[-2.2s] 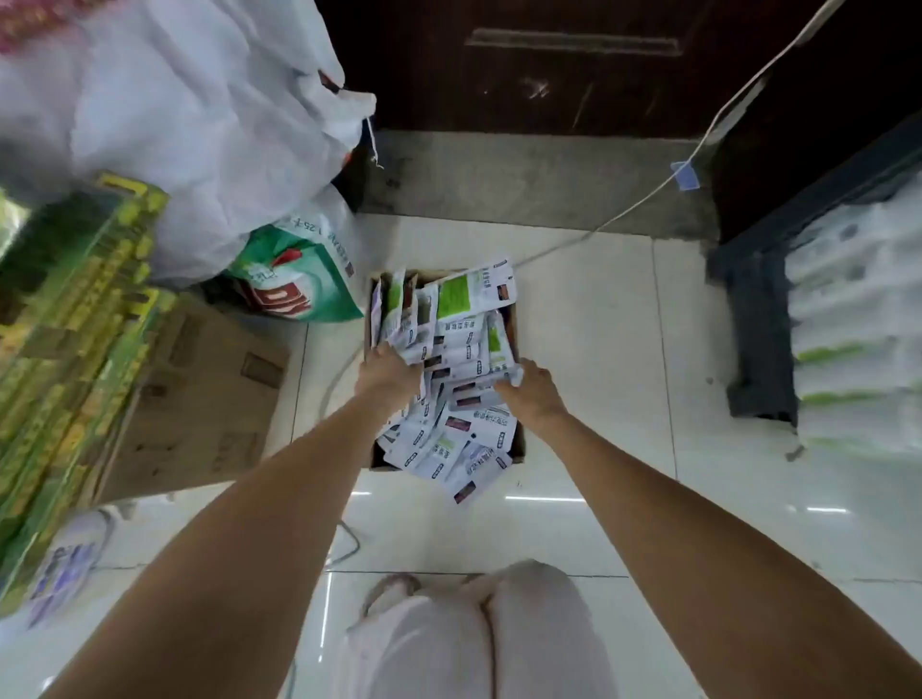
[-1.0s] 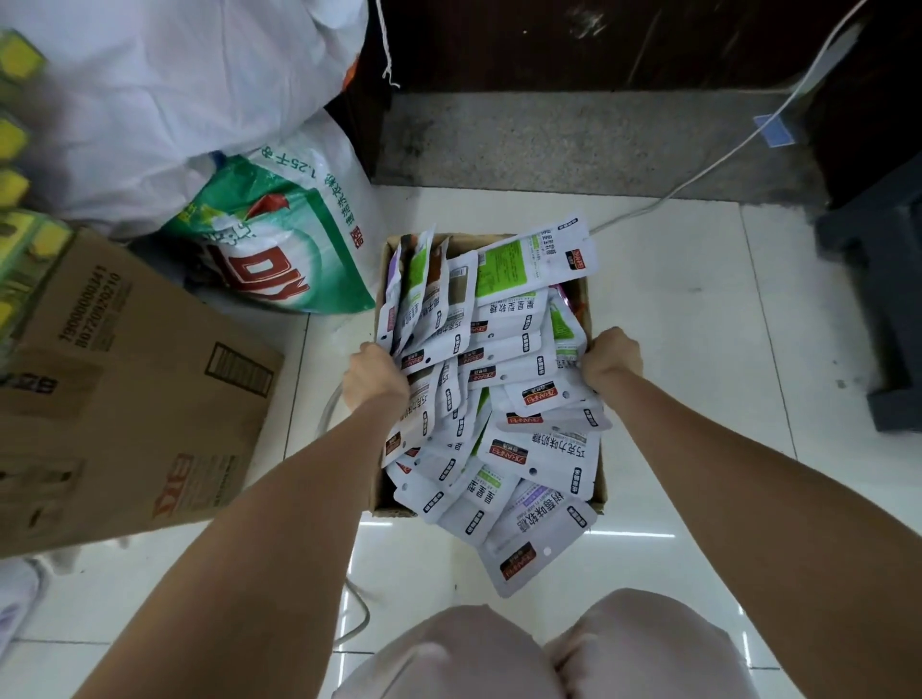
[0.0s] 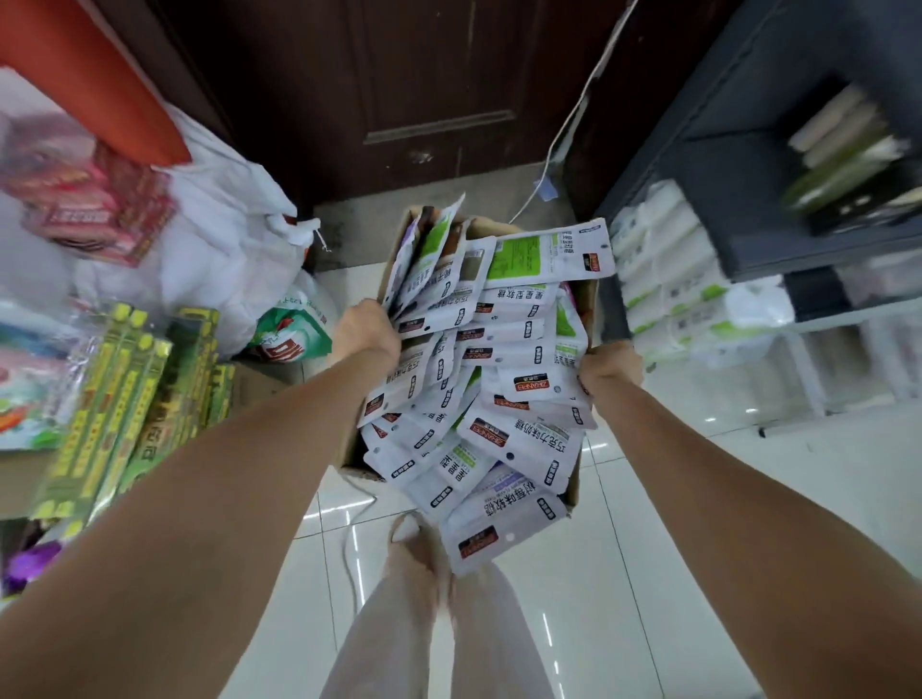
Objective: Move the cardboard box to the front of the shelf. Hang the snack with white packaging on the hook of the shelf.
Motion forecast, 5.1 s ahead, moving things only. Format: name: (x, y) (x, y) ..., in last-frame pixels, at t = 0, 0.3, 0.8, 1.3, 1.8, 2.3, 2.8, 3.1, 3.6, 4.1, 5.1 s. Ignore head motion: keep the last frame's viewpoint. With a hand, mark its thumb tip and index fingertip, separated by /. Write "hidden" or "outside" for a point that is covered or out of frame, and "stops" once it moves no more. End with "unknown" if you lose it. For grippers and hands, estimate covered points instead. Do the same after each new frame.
cardboard box of snack packets: (473, 372) (605, 345) outside outside outside outside outside outside stops
white and green gummy packet: (547, 255) (547, 255) (547, 255) (547, 255) (547, 255) (547, 255) (547, 255) (547, 255) outside outside outside
left hand: (376, 327)/(370, 321) (510, 267)/(498, 259) outside/(918, 268) outside outside outside outside outside outside outside outside
right hand: (593, 352)/(603, 356) (756, 364)/(754, 368) outside outside outside outside outside outside outside outside outside

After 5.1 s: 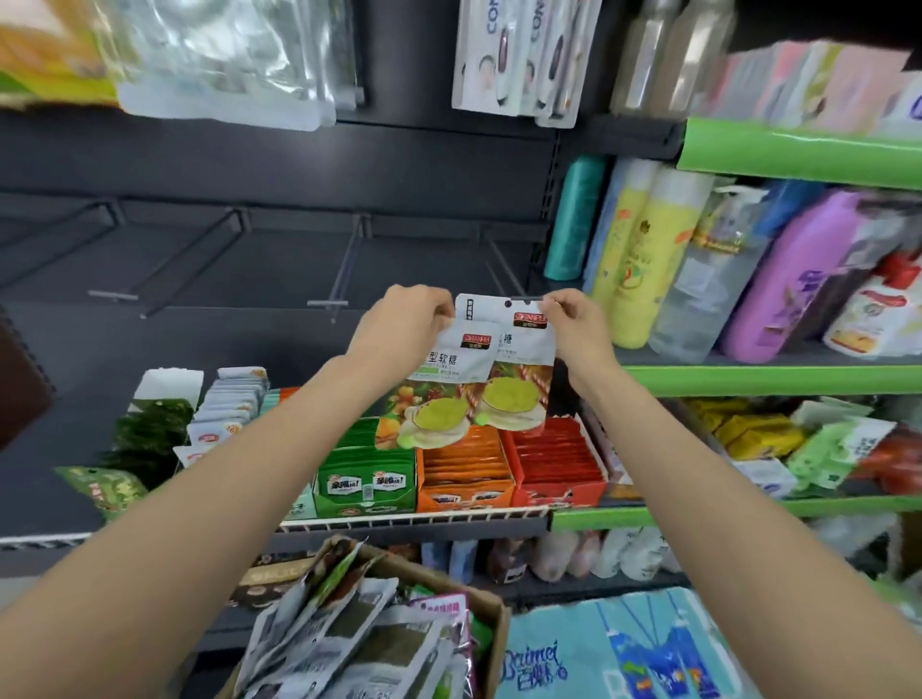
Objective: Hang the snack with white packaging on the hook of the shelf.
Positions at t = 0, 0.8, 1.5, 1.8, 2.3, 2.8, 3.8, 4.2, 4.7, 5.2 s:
white and green gummy packet: (516, 363) (490, 322) (473, 264) (484, 252) (484, 252) (484, 252) hidden hidden hidden hidden
white and green gummy packet: (444, 386) (434, 369) (455, 351) (496, 392) (511, 368) (480, 320) (479, 292) stops
white and pink chocolate candy packet: hidden hidden hidden hidden hidden hidden hidden (371, 690) outside (402, 587)
left hand: (441, 309)/(449, 316) (410, 301)/(431, 290) (449, 286)/(457, 291) (489, 318)/(490, 321) (498, 298)/(500, 305) (458, 265)/(468, 265) (456, 368)/(458, 360) (368, 577)/(380, 565) outside/(338, 649) (341, 521)/(347, 519)
right hand: (542, 300)/(536, 303) (526, 297)/(511, 288) (509, 274)/(498, 262) (554, 304)/(533, 304) (528, 306)/(531, 301) (509, 273)/(505, 267) (498, 356)/(495, 342) (436, 562)/(428, 550) (400, 683)/(385, 663) (438, 550)/(429, 540)

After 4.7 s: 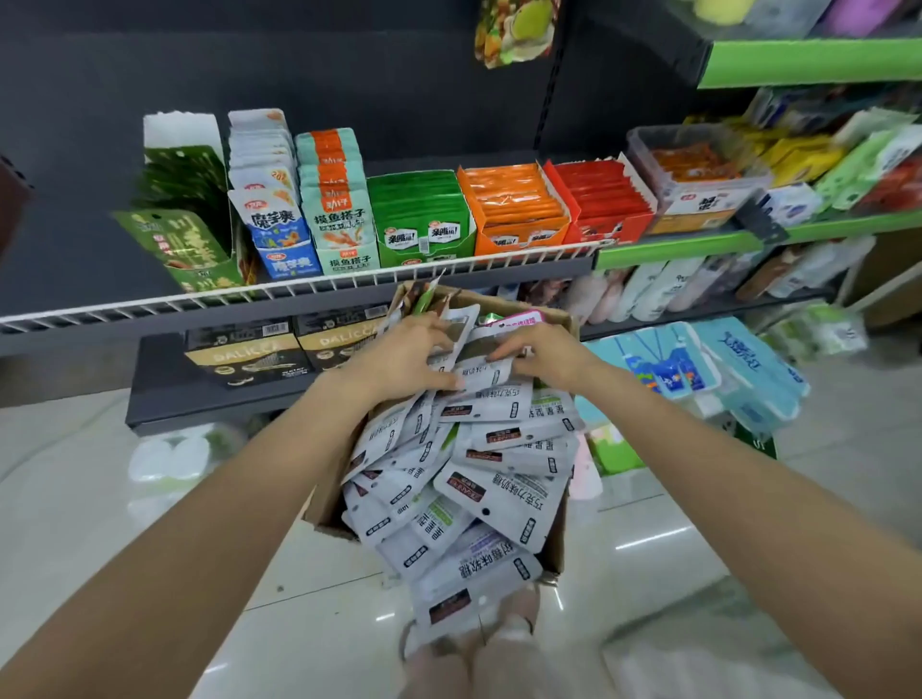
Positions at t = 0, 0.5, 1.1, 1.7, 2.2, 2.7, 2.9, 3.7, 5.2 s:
white and pink chocolate candy packet: (483, 375) (524, 272) (609, 115) (638, 28) (636, 20) outside outside outside outside
white and pink chocolate candy packet: hidden (441, 300) (487, 170) (535, 33) (534, 40) (517, 31) (519, 39) (613, 48) (596, 35)
left hand: (459, 380)/(449, 350) (456, 220)/(454, 224) (577, 18)/(575, 40) outside outside outside outside outside outside
right hand: (510, 362)/(491, 355) (548, 243)/(535, 238) (622, 57)/(617, 83) outside outside outside outside outside outside

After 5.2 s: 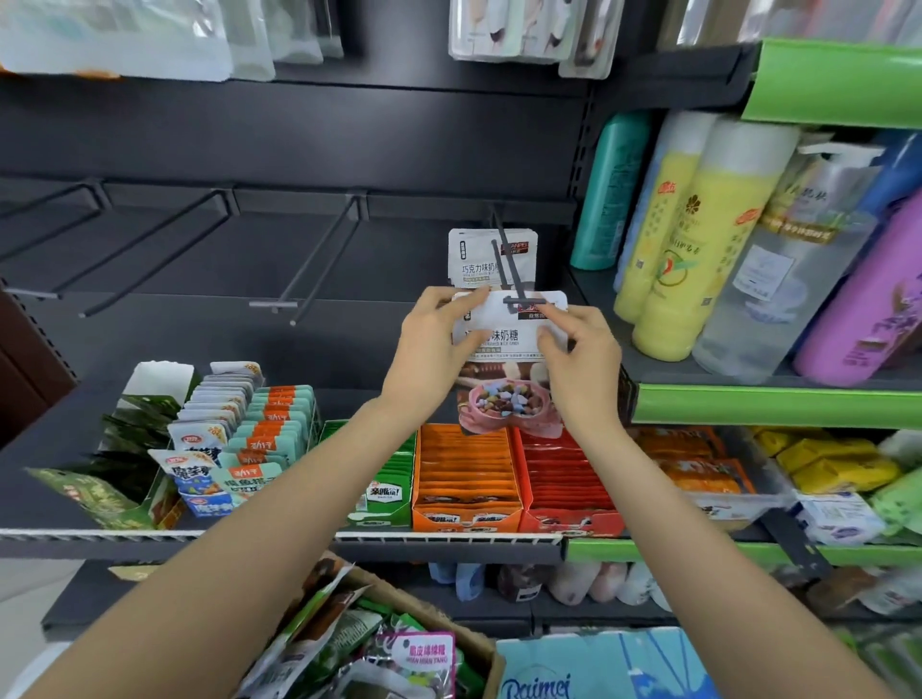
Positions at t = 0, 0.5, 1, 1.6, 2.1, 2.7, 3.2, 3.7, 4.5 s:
white and pink chocolate candy packet: (509, 363) (489, 296) (490, 284) (490, 297) stops
white and pink chocolate candy packet: outside outside outside outside outside (392, 679) (377, 664) (276, 674) (508, 389)
white and green gummy packet: hidden hidden hidden hidden hidden hidden (272, 667) (259, 561) (402, 371)
left hand: (483, 326)/(482, 282) (466, 282)/(468, 229) (456, 303)/(451, 261) (329, 633)/(346, 600) (318, 695)/(351, 608) (271, 680)/(331, 614) (215, 678)/(248, 661) (270, 570)/(276, 567) (372, 317)/(390, 325)
right hand: (545, 325)/(541, 292) (508, 256)/(513, 242) (506, 314)/(495, 295) (367, 638)/(379, 618) outside/(412, 641) (429, 635)/(399, 627) outside (290, 601)/(273, 631) (538, 333)/(530, 354)

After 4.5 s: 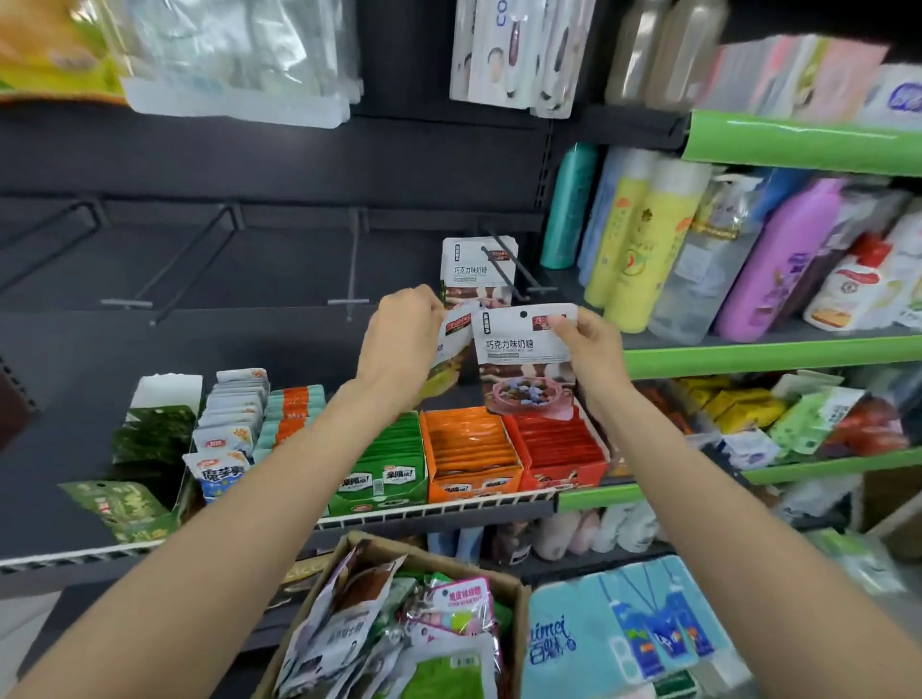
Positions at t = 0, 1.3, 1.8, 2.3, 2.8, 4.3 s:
white and pink chocolate candy packet: (526, 360) (498, 264) (498, 264) (498, 264) hidden hidden
white and green gummy packet: (449, 350) (463, 365) (528, 358) (514, 340) (482, 294) (485, 292)
white and green gummy packet: (444, 674) hidden hidden hidden hidden outside
left hand: (424, 308)/(435, 315) (470, 303)/(469, 310) (515, 296)/(514, 302) (484, 284)/(482, 281) (453, 251)/(463, 250) outside/(354, 653)
right hand: (549, 314)/(543, 331) (516, 267)/(525, 248) (549, 300)/(551, 304) (539, 285)/(536, 282) (510, 255)/(505, 247) outside/(432, 692)

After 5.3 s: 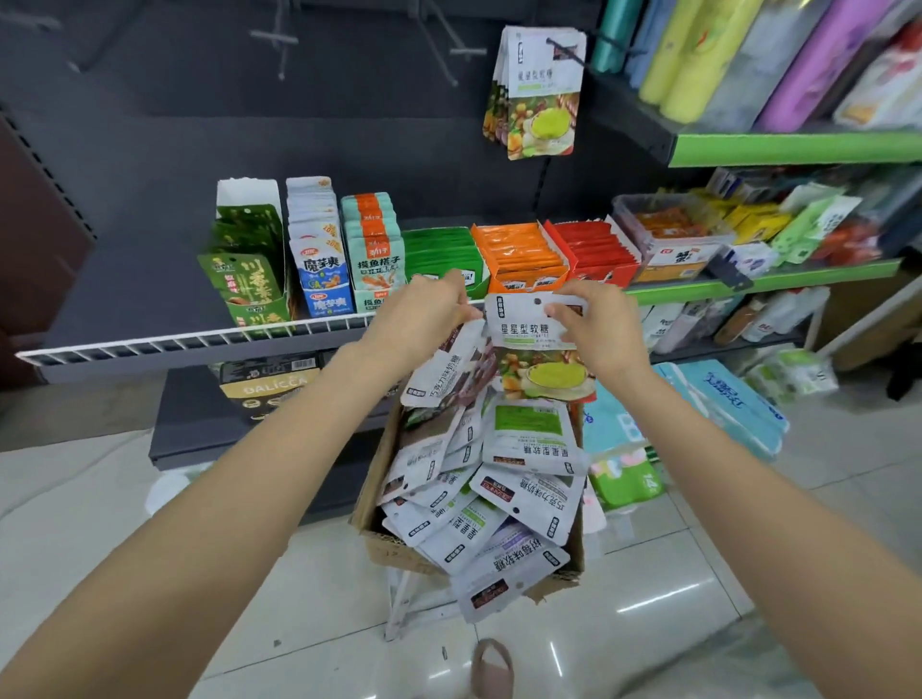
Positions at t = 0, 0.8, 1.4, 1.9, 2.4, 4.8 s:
white and green gummy packet: (539, 346) (633, 130) (633, 102) (570, 75) (587, 61) hidden
white and pink chocolate candy packet: (449, 368) (526, 200) (552, 158) (523, 144) (542, 151) (556, 86)
left hand: (482, 304)/(457, 305) (564, 128)/(549, 129) (575, 79)/(562, 88) (545, 86)/(535, 89) (570, 96)/(560, 97) (539, 89)/(528, 34)
right hand: (546, 300)/(549, 291) (638, 95)/(636, 96) (629, 60)/(623, 63) (583, 42)/(574, 42) (607, 84)/(592, 67) (566, 82)/(565, 55)

